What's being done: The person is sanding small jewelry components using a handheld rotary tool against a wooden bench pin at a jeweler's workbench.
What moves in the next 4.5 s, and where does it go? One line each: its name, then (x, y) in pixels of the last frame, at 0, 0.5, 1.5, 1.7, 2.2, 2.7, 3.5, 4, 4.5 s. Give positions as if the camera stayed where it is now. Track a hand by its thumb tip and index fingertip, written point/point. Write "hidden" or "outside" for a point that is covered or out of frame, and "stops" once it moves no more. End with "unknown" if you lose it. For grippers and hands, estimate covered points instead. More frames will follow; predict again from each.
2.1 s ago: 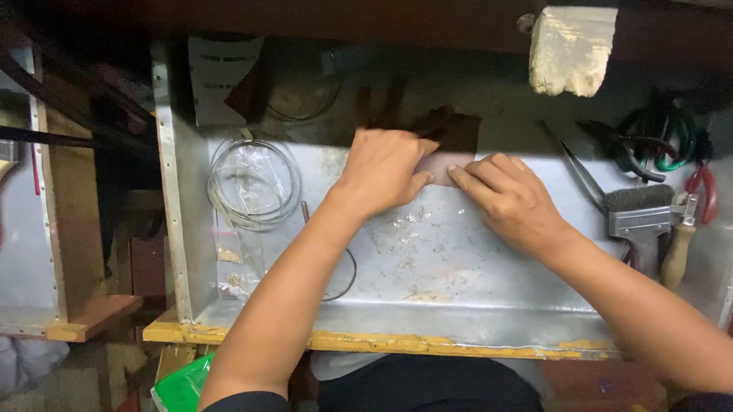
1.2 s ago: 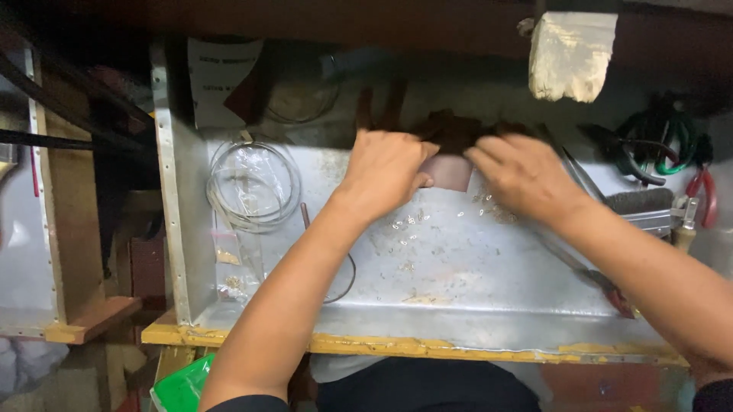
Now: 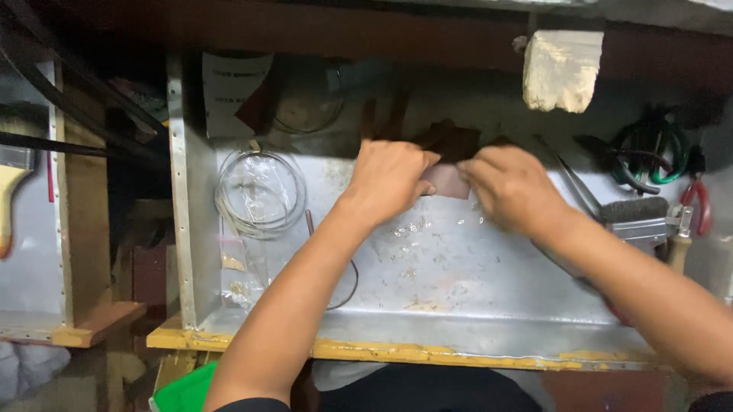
right hand: (468, 175)/(466, 172) (465, 169)/(464, 166) (452, 207)/(457, 206) (477, 170)/(478, 171) (487, 173)/(482, 168) (467, 184)/(469, 190) (428, 255)/(429, 256) (411, 261)/(411, 260) (462, 192)/(461, 194)

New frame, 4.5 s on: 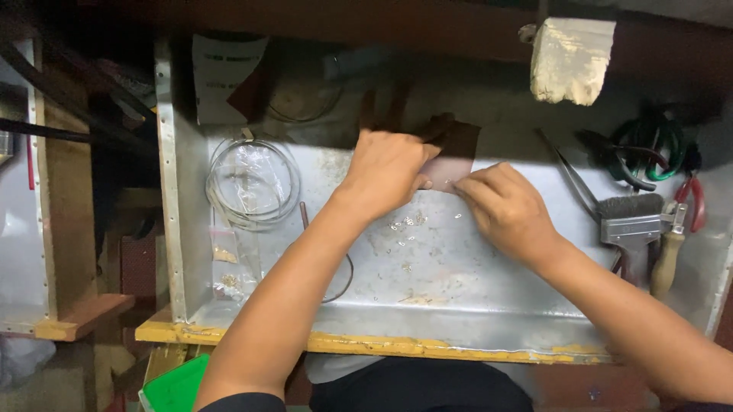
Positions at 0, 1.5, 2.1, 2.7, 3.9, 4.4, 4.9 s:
right hand: (461, 187)/(459, 188) (457, 196)/(456, 196) (474, 169)/(470, 171) (454, 177)/(454, 180) (454, 195)/(450, 193) (450, 204)/(446, 203) (464, 186)/(464, 191)

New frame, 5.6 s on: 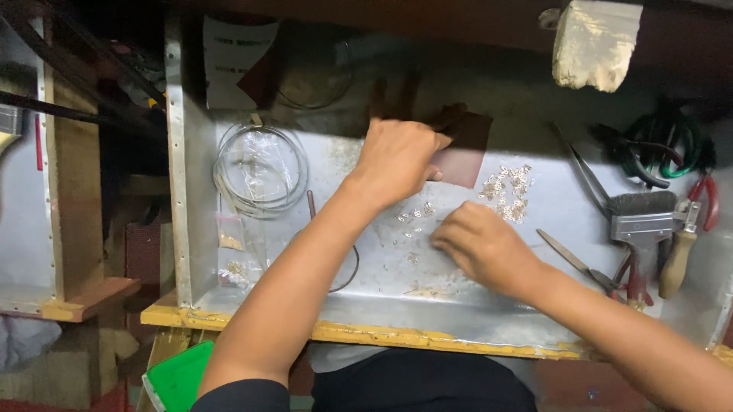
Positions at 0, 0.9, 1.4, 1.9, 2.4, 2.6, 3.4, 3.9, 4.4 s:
tiny silver jewelry component: hidden (459, 172) (460, 173) (458, 172) (450, 176) (446, 177) (443, 179) (442, 180) hidden
right hand: (433, 239)/(433, 239) (471, 161)/(472, 162) (471, 177)/(468, 182) (469, 182)/(462, 181) (473, 173)/(465, 171) (463, 187)/(453, 186) (465, 176)/(462, 175) (449, 198)/(451, 198) (472, 177)/(471, 176)

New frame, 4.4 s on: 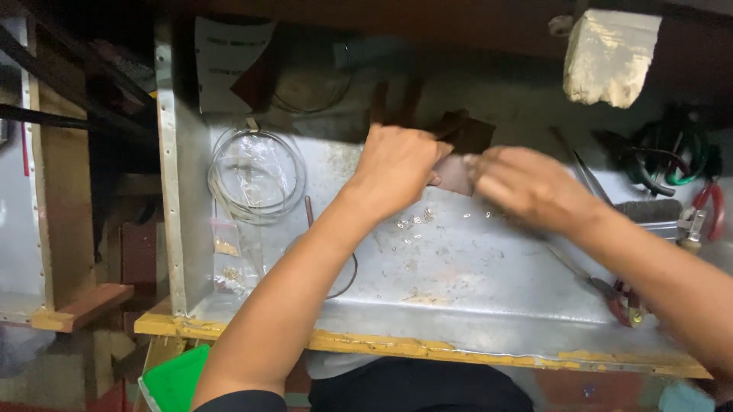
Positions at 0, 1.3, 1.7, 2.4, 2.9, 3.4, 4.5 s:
right hand: (475, 185)/(475, 183) (461, 204)/(457, 196) (484, 173)/(482, 171) (474, 181)/(473, 186) (476, 167)/(479, 168) (474, 177)/(467, 176) (483, 167)/(489, 169)

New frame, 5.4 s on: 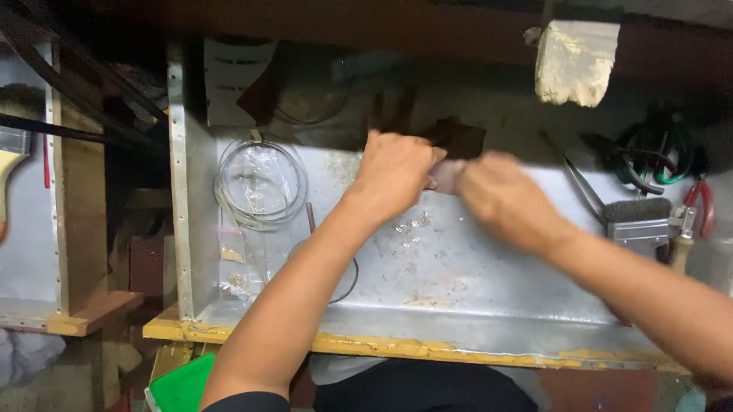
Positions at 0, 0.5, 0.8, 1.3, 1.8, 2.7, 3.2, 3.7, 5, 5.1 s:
tiny silver jewelry component: hidden hidden hidden hidden hidden (469, 235) (480, 251) (508, 234) (514, 239) (517, 235)
left hand: (430, 184)/(430, 170) (430, 184)/(431, 170) (430, 184)/(432, 168) (432, 181)/(434, 165) (433, 182)/(434, 165) (433, 183)/(437, 162) (433, 183)/(441, 158) (512, 245)/(509, 233) (513, 241)/(515, 238) (515, 237)/(515, 238)
right hand: (469, 188)/(472, 197) (464, 193)/(464, 192) (462, 198)/(457, 199) (458, 212)/(454, 214) (460, 212)/(457, 211) (473, 219)/(477, 228) (493, 240)/(490, 240) (552, 223)/(521, 227) (522, 243)/(524, 232) (527, 240)/(524, 231)

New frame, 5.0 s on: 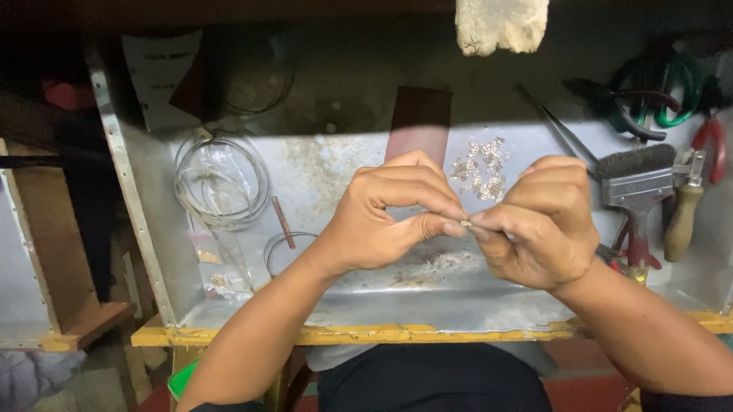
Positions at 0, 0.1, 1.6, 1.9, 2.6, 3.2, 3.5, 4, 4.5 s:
reddish-brown sandpaper piece: (418, 129) (418, 129) (397, 140) (403, 130) (406, 143) stops
tiny silver jewelry component: (466, 223) (468, 219) (458, 156) (453, 152) (435, 151) hidden hidden hidden hidden
left hand: (461, 228)/(465, 223) (460, 223)/(465, 223) (370, 153)/(372, 134) (405, 150)/(397, 136) (393, 171)/(409, 136) (399, 170)/(406, 137) (398, 170)/(405, 139) (402, 170)/(407, 141) (408, 168)/(403, 140)
right hand: (478, 226)/(480, 213) (480, 224)/(481, 212) (462, 153)/(467, 155) (455, 147)/(463, 149) (440, 158)/(443, 155) (443, 166)/(446, 153) (444, 156)/(444, 142) (443, 169)/(440, 165) (428, 195)/(432, 185)

